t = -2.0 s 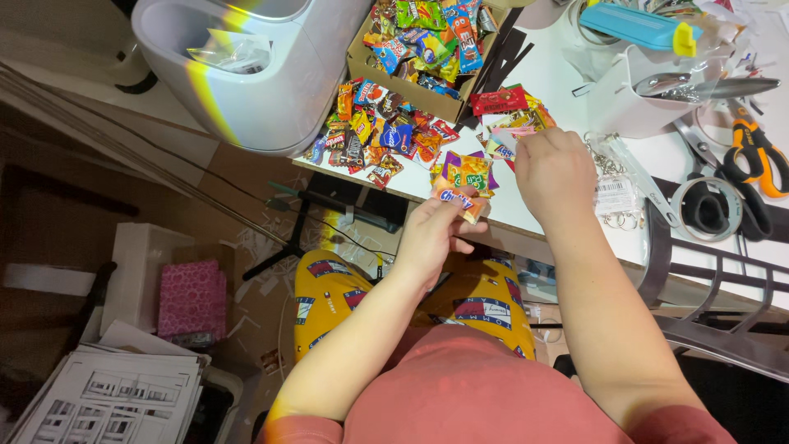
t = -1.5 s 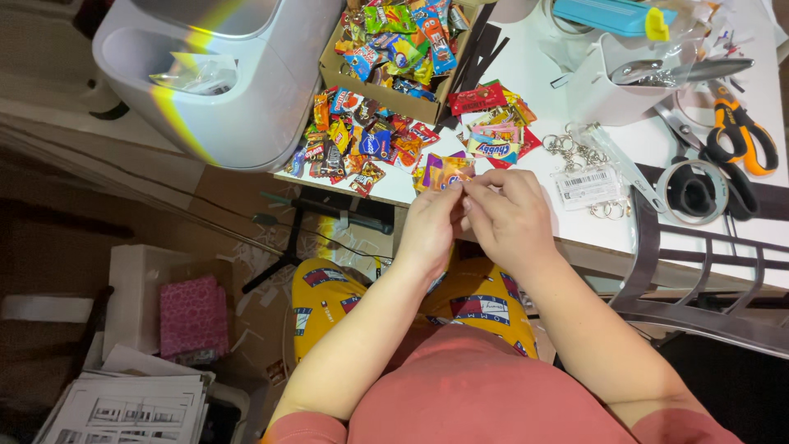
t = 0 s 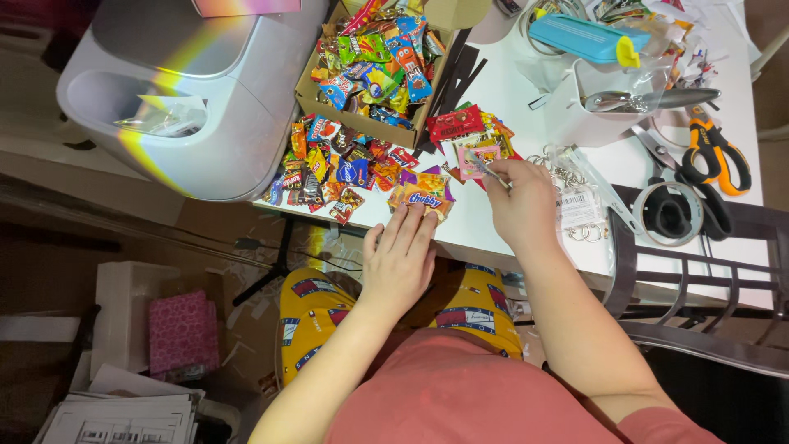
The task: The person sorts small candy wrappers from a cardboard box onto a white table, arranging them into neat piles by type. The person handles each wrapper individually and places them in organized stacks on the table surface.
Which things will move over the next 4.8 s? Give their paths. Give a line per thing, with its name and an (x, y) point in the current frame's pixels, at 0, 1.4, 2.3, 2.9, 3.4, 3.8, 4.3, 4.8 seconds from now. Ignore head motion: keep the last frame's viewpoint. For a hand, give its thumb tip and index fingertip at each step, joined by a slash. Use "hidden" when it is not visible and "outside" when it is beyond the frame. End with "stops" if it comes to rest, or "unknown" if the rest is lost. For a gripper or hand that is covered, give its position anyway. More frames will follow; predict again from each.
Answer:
pink cartoon wrapper: (476, 160) (469, 160) (464, 170) (455, 176) (436, 189) (423, 205) stops
blue and yellow Chubby wrapper: (494, 174) (508, 123) stops
gold candy wrapper: hidden hidden hidden hidden hidden (488, 162) (470, 169) (475, 174)
left hand: (432, 248)/(434, 213) (422, 244)/(434, 221) (421, 245)/(432, 222) (420, 244)/(434, 221) (419, 246)/(431, 221) (418, 245)/(414, 221) (420, 246)/(427, 220) (424, 242)/(434, 220)
right hand: (489, 182)/(492, 170) (479, 172)/(477, 147) (469, 183)/(479, 154) (474, 174)/(470, 162) (459, 171)/(465, 159) (447, 188)/(451, 181) (474, 180)/(475, 162) (473, 189)/(480, 167)

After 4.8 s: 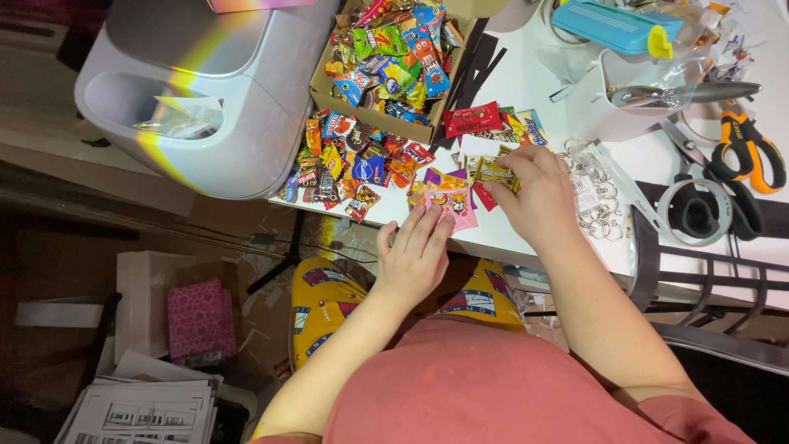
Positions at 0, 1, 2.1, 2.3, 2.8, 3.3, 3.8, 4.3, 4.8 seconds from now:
gold candy wrapper: (494, 170) (503, 166) (496, 201) (496, 201) (496, 201) (496, 201) (496, 166) (498, 166) (464, 209)
cream Hershey's wrapper: (475, 162) (475, 162) (478, 169) (479, 172) (475, 163) (430, 198) (420, 200) stops
right hand: (491, 184)/(499, 162) (518, 171)/(524, 142) (490, 183)/(496, 148) (488, 183)/(497, 156) (506, 167)/(507, 141) (461, 195)/(457, 170) (497, 172)/(497, 128) (502, 157)/(503, 121) (472, 186)/(468, 148)

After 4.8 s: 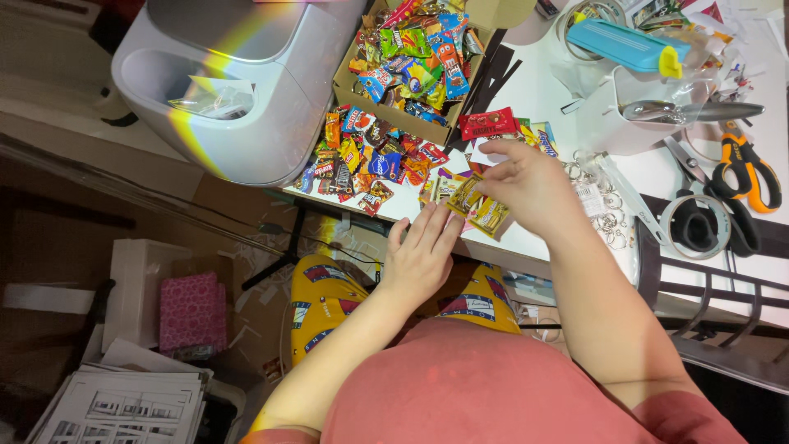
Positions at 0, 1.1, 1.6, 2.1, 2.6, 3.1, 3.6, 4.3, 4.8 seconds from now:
gold candy wrapper: (480, 206) (466, 193) (466, 193) (466, 193) (466, 193) (466, 193) (466, 193) (466, 193) hidden
red Hershey's wrapper: hidden (504, 190) (512, 187) (487, 127) (504, 134) (480, 174) (433, 189) stops
red Hershey's wrapper: (487, 123) (487, 123) (487, 123) (487, 123) (494, 131) (475, 171) (454, 198) (454, 198) hidden
brown M&M's wrapper: hidden (494, 158) (494, 158) (494, 158) (494, 158) (495, 159) (496, 161) (496, 163) (460, 198)
right hand: (483, 189)/(481, 152) (501, 202)/(502, 172) (512, 181)/(507, 172) (493, 140)/(493, 102) (510, 125)/(511, 127) (493, 159)/(486, 155) (501, 180)/(508, 155) (514, 172)/(507, 156) (476, 206)/(473, 195)

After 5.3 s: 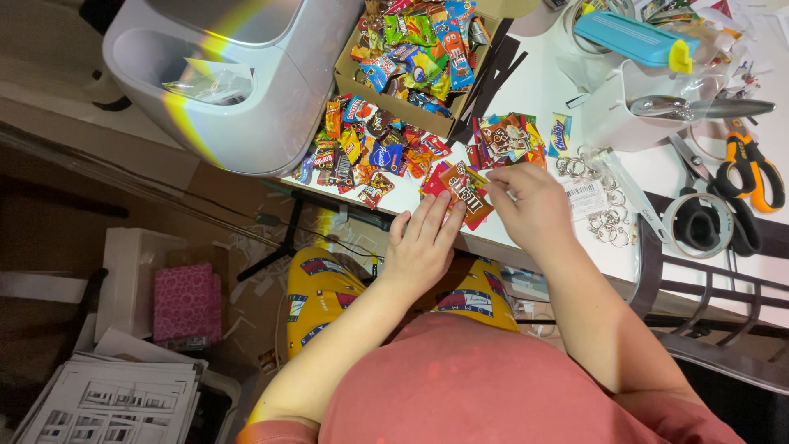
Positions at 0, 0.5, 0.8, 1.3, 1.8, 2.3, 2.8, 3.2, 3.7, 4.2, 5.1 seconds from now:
brown M&M's wrapper: (496, 141) (491, 150) (488, 157) (482, 171) (462, 191) (457, 190) (457, 190) hidden hidden hidden hidden
dark brown chocolate wrapper: hidden hidden hidden hidden hidden (492, 142) (469, 188) (466, 190) (466, 190) hidden hidden
dark brown chocolate wrapper: hidden hidden hidden hidden hidden hidden (492, 123) (492, 123) (498, 128) (472, 180) (463, 190)
right hand: (490, 185)/(489, 174) (485, 160)/(483, 141) (508, 143)/(505, 129) (488, 188)/(482, 187) (478, 213)/(478, 210) (497, 157)/(498, 150) (482, 205)/(476, 205) (493, 138)/(496, 124) (501, 134)/(503, 131) (479, 201)/(479, 196) (501, 171)/(500, 152)

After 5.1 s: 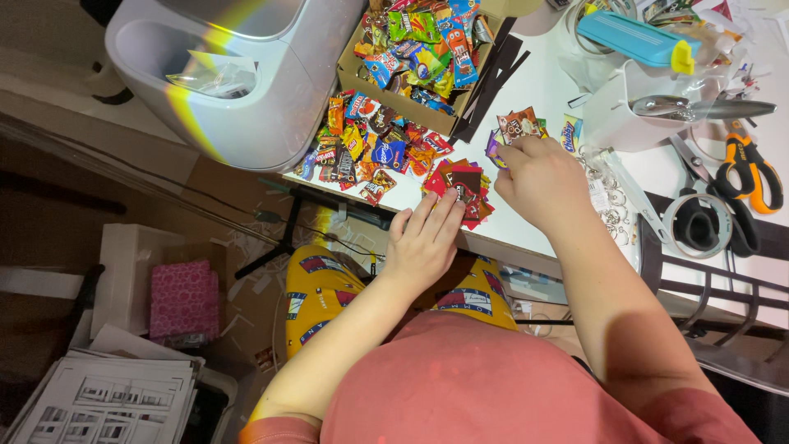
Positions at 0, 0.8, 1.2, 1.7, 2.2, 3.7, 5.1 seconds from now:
purple Cadbury wrapper: (496, 152) (459, 194) (458, 196) (458, 196) hidden hidden hidden
purple Cadbury wrapper: hidden (491, 146) (491, 146) (491, 155) (459, 199) stops
brown cookie wrapper: (519, 125) (519, 125) (519, 125) (519, 125) (519, 125) (515, 129) (477, 178)
right hand: (503, 171)/(501, 152) (474, 213)/(466, 212) (492, 160)/(494, 138) (503, 150)/(501, 145) (468, 213)/(461, 212) (536, 136)/(532, 132) (464, 202)/(460, 194)

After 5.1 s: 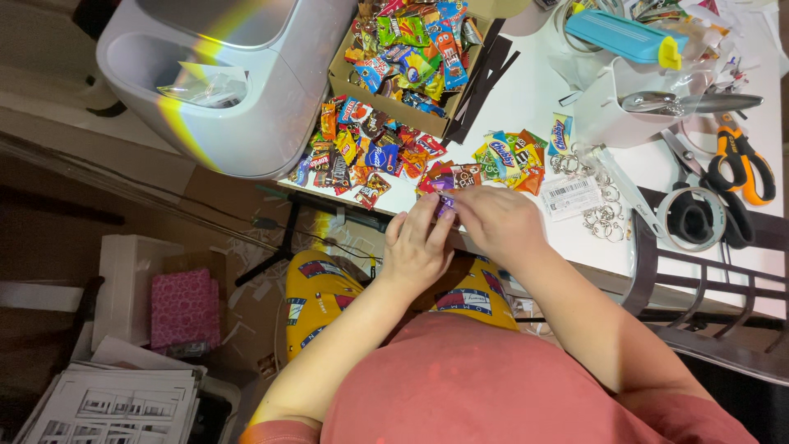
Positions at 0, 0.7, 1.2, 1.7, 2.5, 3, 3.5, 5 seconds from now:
blue and yellow Chubby wrapper: (560, 132) (560, 132) (550, 121) (528, 121) (526, 121) (449, 186) (450, 187) hidden
blue and yellow Chubby wrapper: (501, 153) (499, 152) (518, 140) (530, 136) (525, 123) (449, 188) (449, 189) hidden
green cookie wrapper: (488, 164) (488, 164) (488, 164) (488, 164) (488, 164) (488, 164) (490, 159) (448, 183)
yellow M&M's wrapper: (523, 157) (523, 157) (523, 157) (523, 157) (523, 157) hidden hidden (495, 163)
right hand: (458, 202)/(453, 195) (507, 163)/(516, 151) (531, 147)/(539, 150) (535, 136)/(550, 114) (529, 150)/(540, 128) (470, 171)/(472, 148) (503, 179)/(505, 157) (493, 168)/(492, 144)

